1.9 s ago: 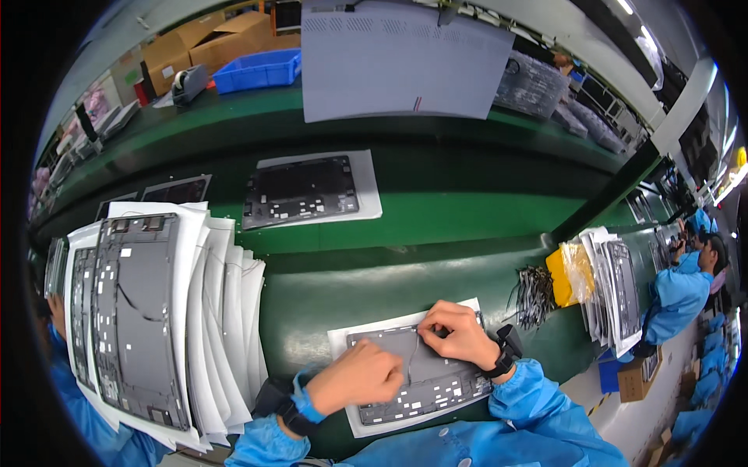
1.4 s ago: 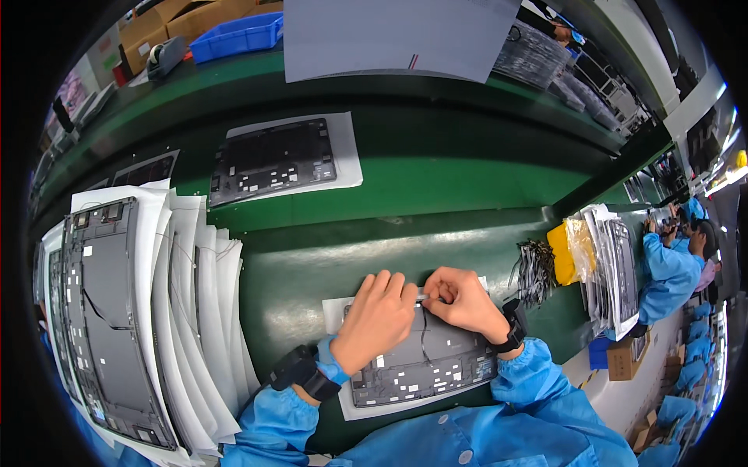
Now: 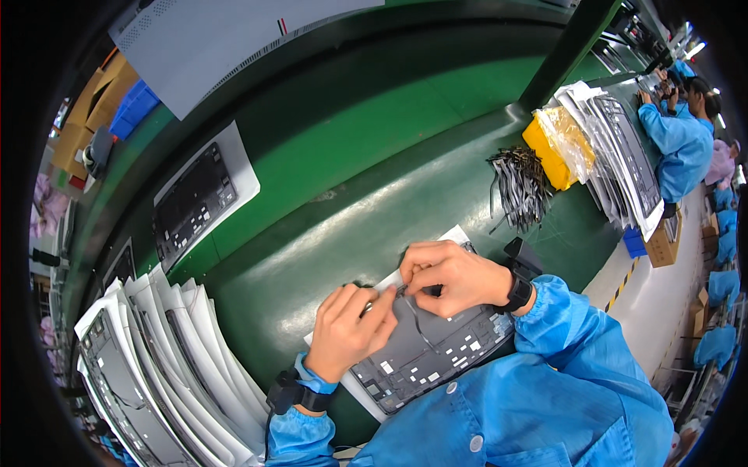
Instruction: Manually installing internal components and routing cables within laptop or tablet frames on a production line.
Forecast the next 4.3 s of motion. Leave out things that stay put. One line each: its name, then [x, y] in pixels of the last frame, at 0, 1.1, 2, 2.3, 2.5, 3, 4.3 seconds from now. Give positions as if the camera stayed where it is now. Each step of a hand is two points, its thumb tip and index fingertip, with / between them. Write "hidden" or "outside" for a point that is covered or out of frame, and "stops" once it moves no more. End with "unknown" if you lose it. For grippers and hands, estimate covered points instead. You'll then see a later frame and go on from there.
thin black flex cable: [418, 322] [415, 319] [415, 320] [417, 314] [415, 314] [413, 303] [409, 310]
left hand: [384, 309]/[392, 296] [385, 298]/[385, 294] [388, 298]/[379, 296] [393, 297]/[386, 294] [394, 293]/[389, 290] [399, 291]/[395, 287] [397, 283]/[397, 277]
right hand: [420, 293]/[419, 293] [411, 288]/[411, 285] [410, 287]/[408, 282] [415, 289]/[410, 283] [414, 287]/[409, 283] [416, 285]/[411, 281] [417, 280]/[417, 276]

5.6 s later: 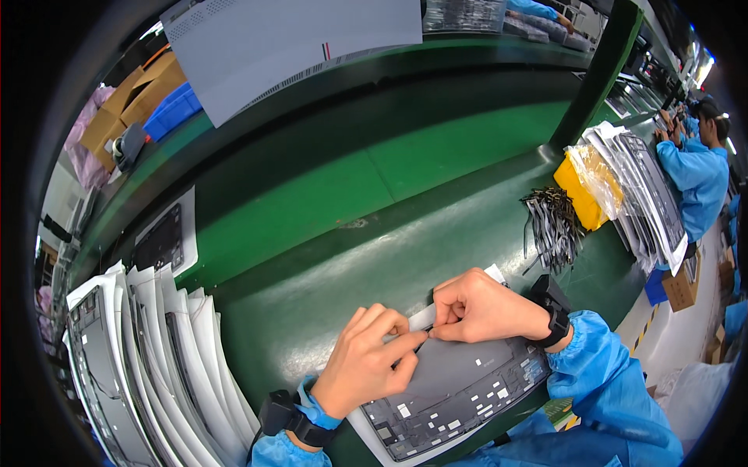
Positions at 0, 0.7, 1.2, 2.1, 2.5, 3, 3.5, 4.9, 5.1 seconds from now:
dark tablet frame on white foam sheet: [446, 376] [446, 376] [446, 376] [452, 379] [378, 295] [303, 174] [286, 179] stops
thin black flex cable: [417, 362] [424, 365] [433, 368] [424, 373] [352, 281] hidden hidden hidden hidden
left hand: [403, 349]/[421, 340] [402, 351]/[418, 340] [414, 342]/[415, 333] [386, 354]/[371, 342] [316, 250]/[314, 250] [266, 150]/[263, 150] [354, 161]/[359, 157] [485, 177]/[487, 179] [480, 186]/[482, 186]
right hand: [440, 333]/[447, 327] [443, 330]/[448, 326] [444, 330]/[453, 327] [461, 262]/[457, 254] [474, 265]/[462, 248] [458, 279]/[446, 264] [437, 297]/[433, 296] [447, 305]/[448, 310] [450, 303]/[451, 310]

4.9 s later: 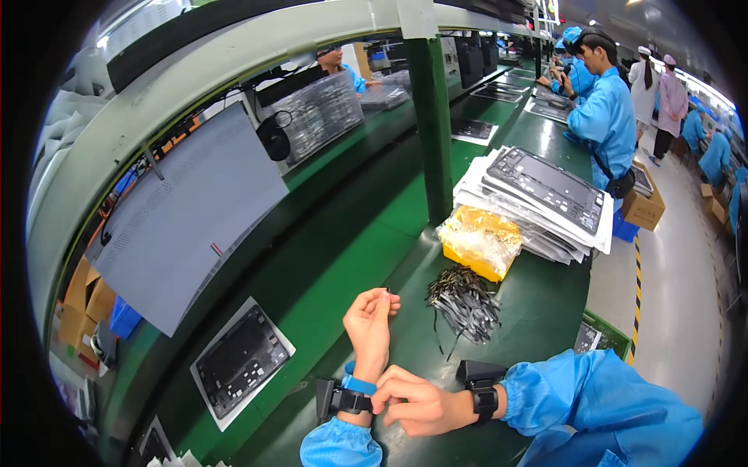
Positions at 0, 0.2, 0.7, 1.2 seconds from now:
left hand: [384, 292]/[388, 290] [381, 304]/[385, 300] [351, 350]/[347, 346] [359, 356]/[352, 346]
right hand: [395, 412]/[394, 417] [396, 410]/[395, 417] [396, 364]/[393, 367] [401, 347]/[393, 354]

